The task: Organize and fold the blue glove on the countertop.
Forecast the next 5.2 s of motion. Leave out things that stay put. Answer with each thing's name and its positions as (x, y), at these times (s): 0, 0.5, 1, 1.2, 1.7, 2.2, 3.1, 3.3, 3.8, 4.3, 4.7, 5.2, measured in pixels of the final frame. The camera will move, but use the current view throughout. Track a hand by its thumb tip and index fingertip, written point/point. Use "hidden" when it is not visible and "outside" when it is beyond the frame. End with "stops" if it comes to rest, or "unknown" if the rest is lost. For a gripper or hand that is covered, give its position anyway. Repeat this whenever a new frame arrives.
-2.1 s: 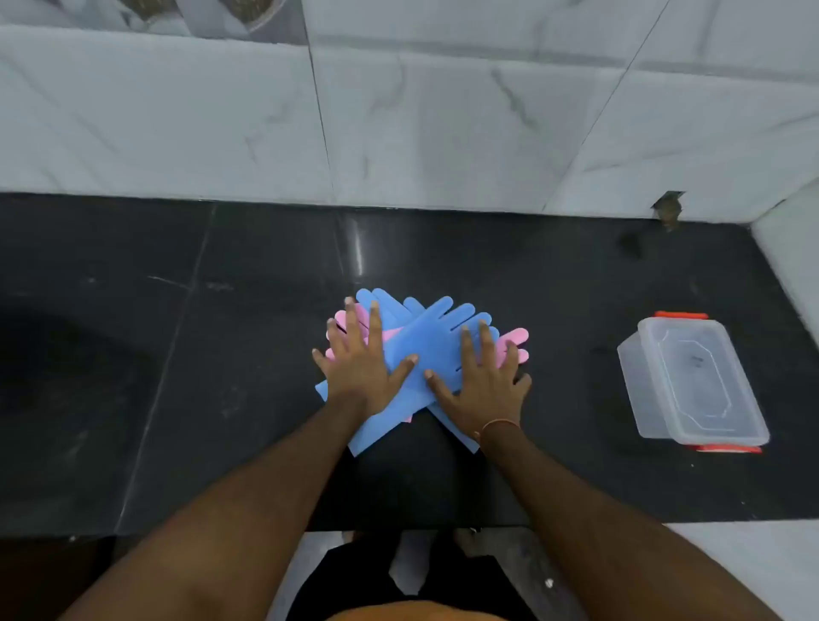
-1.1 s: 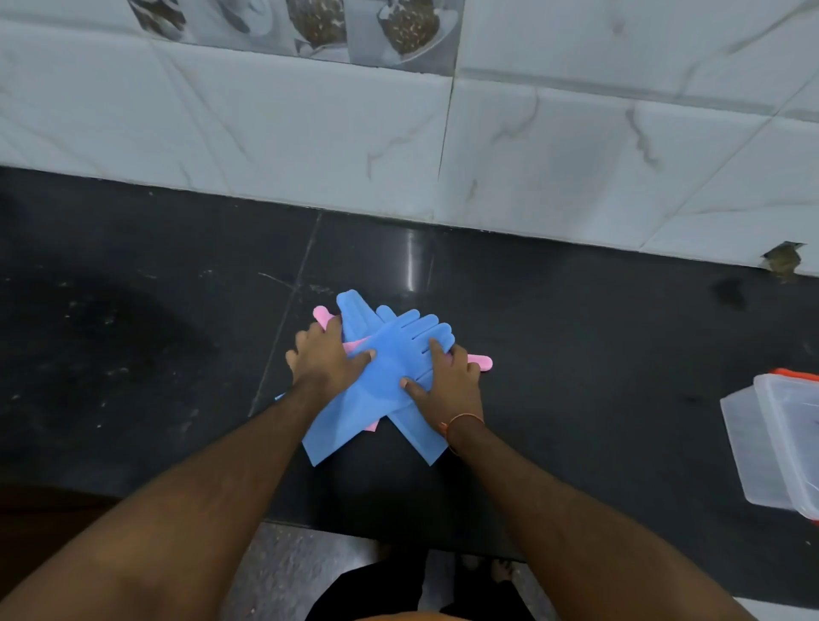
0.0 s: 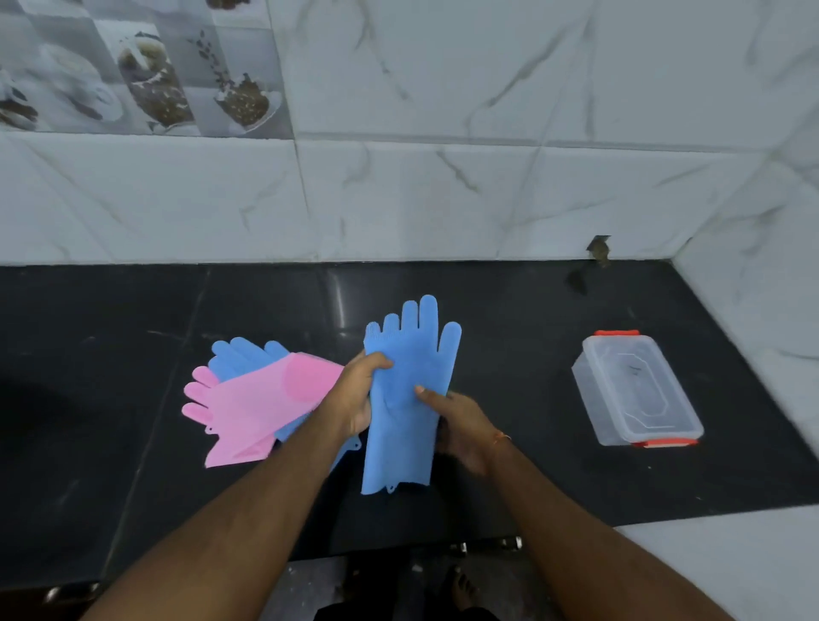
blue rubber glove: (407, 397) (461, 437) stops
blue rubber glove: (250, 359) (250, 359) (250, 359) (250, 359) (319, 434) (276, 377) (374, 359) (424, 355) (535, 402) (535, 428) (526, 411) (526, 411)
pink rubber glove: (269, 397) (269, 397) (269, 397) (269, 397) (274, 377) (232, 349) (279, 352) stops
left hand: (393, 365)/(402, 349) (436, 400)/(442, 375) (406, 373)/(391, 345) (359, 367)/(360, 347) (316, 418)/(327, 400) (248, 361)/(254, 355) (356, 313)/(390, 319) (405, 326)/(439, 324) (512, 367)/(512, 362) (485, 376)/(478, 349) (476, 419)/(457, 379) (466, 414)/(456, 371)
right hand: (411, 391)/(408, 394) (478, 469)/(484, 470) (482, 467)/(498, 434) (449, 436)/(467, 432) (343, 419)/(363, 407) (314, 377)/(312, 369) (416, 348)/(426, 345) (442, 399)/(445, 387) (550, 433)/(549, 435) (560, 465)/(581, 477) (514, 432)/(513, 402) (510, 419)/(516, 384)

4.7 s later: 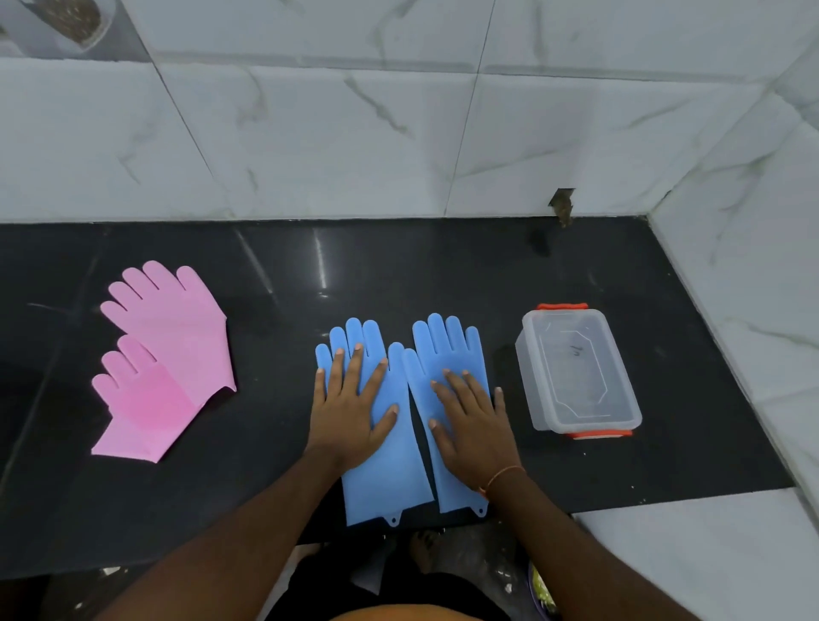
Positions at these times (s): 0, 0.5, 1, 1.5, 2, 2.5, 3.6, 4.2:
blue rubber glove: (445, 403) (445, 403) (445, 403) (445, 403) (467, 425) (452, 416) (355, 409) (358, 415)
left hand: (394, 403)/(378, 358) (384, 397)/(377, 349) (384, 398)/(376, 351) (412, 399)/(411, 357) (506, 372)/(481, 358) (460, 348)/(457, 353) (320, 361)/(310, 374) (322, 398)/(319, 405)
right hand: (432, 419)/(437, 384) (433, 402)/(445, 363) (436, 404)/(448, 366) (450, 425)/(461, 392) (489, 477)/(513, 453) (461, 462)/(467, 463) (344, 505)/(356, 472) (391, 394)/(393, 402)

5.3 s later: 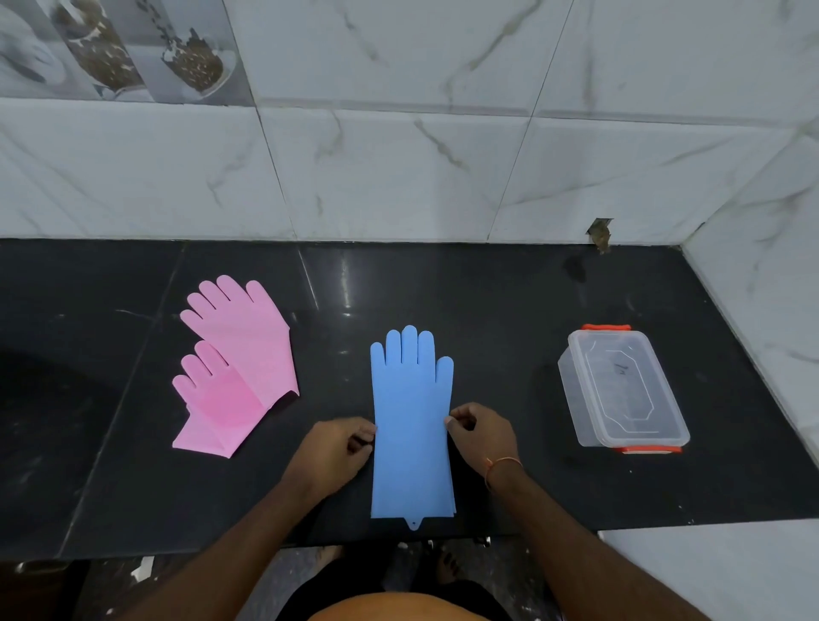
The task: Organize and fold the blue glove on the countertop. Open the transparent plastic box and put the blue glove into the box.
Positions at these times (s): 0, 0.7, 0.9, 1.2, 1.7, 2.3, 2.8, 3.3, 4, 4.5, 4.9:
blue rubber glove: (412, 425) (413, 424) (413, 424) (413, 439) (413, 402) (415, 407) (417, 409) (409, 402) stops
clear plastic box with orange latches: (617, 393) (617, 393) (617, 393) (617, 393) (617, 393) (617, 393) (617, 393) (617, 393) (592, 404) (538, 408) (537, 409)
clear plastic lid: (628, 387) (628, 387) (628, 387) (628, 387) (628, 387) (628, 387) (628, 387) (628, 387) (606, 396) (546, 402) (543, 405)
left hand: (366, 450)/(377, 436) (379, 470)/(378, 461) (364, 477)/(377, 469) (375, 485)/(381, 483) (370, 401)/(371, 410) (391, 414)/(376, 427) (397, 405)/(376, 401) (523, 356)/(524, 328) (560, 356)/(551, 361) (481, 391)/(495, 412) (472, 390)/(458, 396)
right hand: (448, 419)/(450, 421) (457, 460)/(441, 447) (456, 465)/(445, 454) (448, 483)/(442, 476) (447, 406)/(452, 420) (445, 423)/(450, 430) (448, 418)/(457, 430) (589, 457)/(583, 470) (661, 431)/(656, 422) (613, 386)/(599, 407) (614, 382)/(608, 386)

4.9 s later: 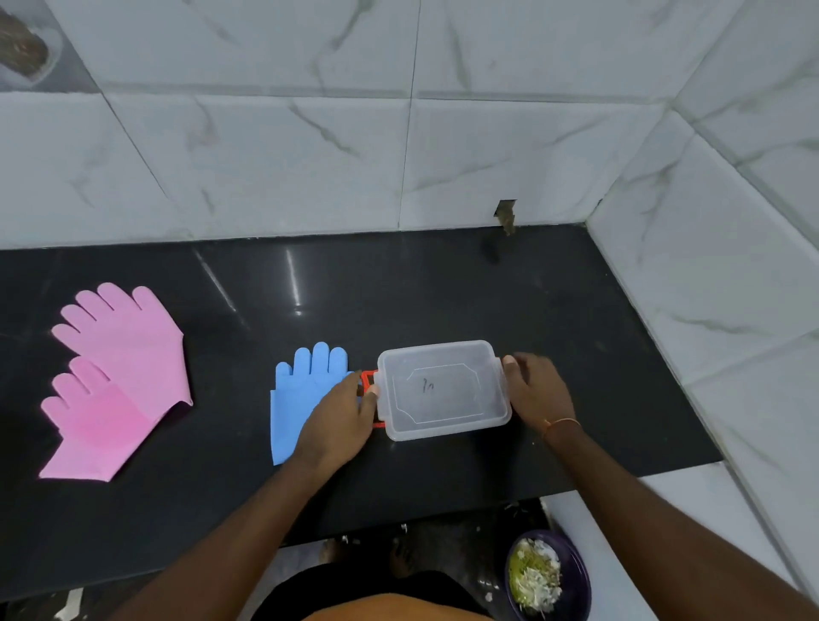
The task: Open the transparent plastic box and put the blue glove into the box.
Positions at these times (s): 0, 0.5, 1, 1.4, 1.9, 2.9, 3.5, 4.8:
blue rubber glove: (305, 399) (305, 399) (305, 399) (305, 399) (305, 399) (305, 399) (315, 405) (476, 366)
clear plastic box with orange latches: (442, 393) (427, 399) (446, 401) (469, 402) (478, 380) (480, 371) stops
clear plastic lid: (443, 388) (432, 389) (450, 393) (479, 339) (532, 337) (550, 347) stops
left hand: (367, 380)/(359, 388) (414, 443)/(379, 341) (432, 434)/(400, 341) (442, 423)/(403, 344) (460, 397)/(434, 373) (410, 368)/(400, 346) (295, 419)/(257, 403) (460, 362)/(444, 349)
right hand: (508, 359)/(507, 364) (444, 445)/(403, 358) (450, 449)/(414, 358) (475, 338)/(469, 339) (549, 328)/(534, 313) (451, 345)/(446, 325) (332, 416)/(343, 407) (498, 368)/(512, 351)

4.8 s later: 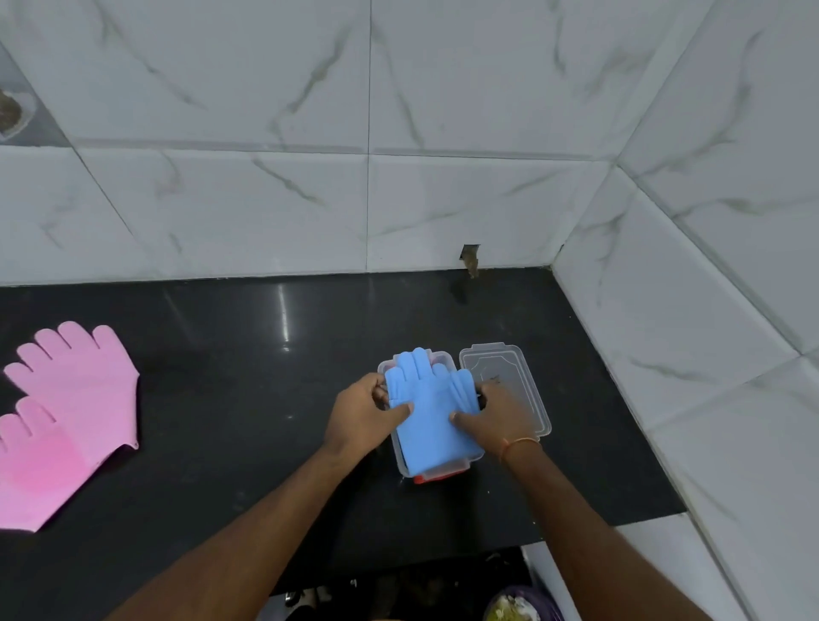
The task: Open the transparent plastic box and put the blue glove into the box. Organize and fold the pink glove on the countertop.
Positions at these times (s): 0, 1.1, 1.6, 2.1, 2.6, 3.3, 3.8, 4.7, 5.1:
blue rubber glove: (429, 410) (419, 424) (421, 430) (419, 427) (429, 433) (445, 420) stops
pink rubber glove: (83, 382) (83, 382) (83, 382) (83, 382) (83, 382) (83, 382) (87, 394) (230, 390) (300, 432)
left hand: (409, 406)/(394, 393) (403, 423)/(406, 402) (413, 407)/(418, 395) (413, 398)/(416, 394) (445, 383)/(438, 382) (183, 378)/(184, 334) (43, 443)/(32, 420) (210, 377)/(215, 350) (286, 430)/(309, 389)
right hand: (449, 413)/(465, 395) (410, 438)/(422, 385) (433, 434)/(437, 402) (430, 450)/(437, 424) (439, 431)/(448, 413) (187, 412)/(196, 359) (95, 441)/(125, 407) (225, 455)/(204, 489) (305, 446)/(302, 494)

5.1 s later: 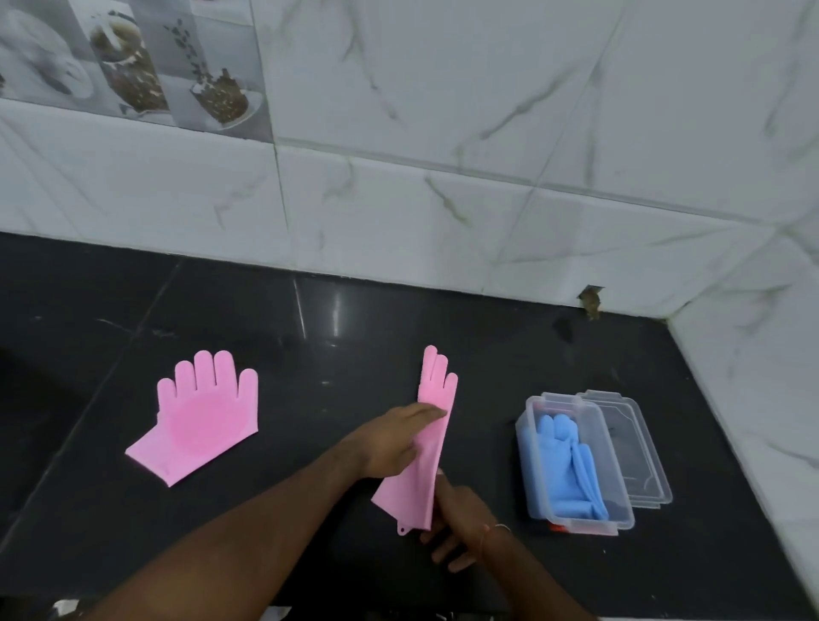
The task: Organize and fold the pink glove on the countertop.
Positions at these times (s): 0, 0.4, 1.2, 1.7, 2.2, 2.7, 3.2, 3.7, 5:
pink rubber glove: (422, 448) (463, 455) (467, 468) (467, 458) stops
pink rubber glove: (201, 420) (201, 420) (201, 420) (201, 420) (198, 417) (235, 384) (331, 408) (364, 454) (367, 435)
left hand: (412, 444)/(436, 407) (446, 464)/(453, 403) (455, 487)/(451, 432) (340, 427)/(343, 385) (164, 416)/(137, 395) (215, 369)/(217, 373) (312, 339)/(323, 334) (338, 415)/(349, 387) (474, 407)/(471, 406)
right hand: (435, 465)/(422, 512) (481, 477)/(477, 489) (473, 511)/(490, 493) (351, 455)/(352, 425) (234, 412)/(247, 411) (266, 390)/(267, 390) (331, 422)/(362, 385) (388, 501)/(396, 499) (487, 545)/(500, 522)

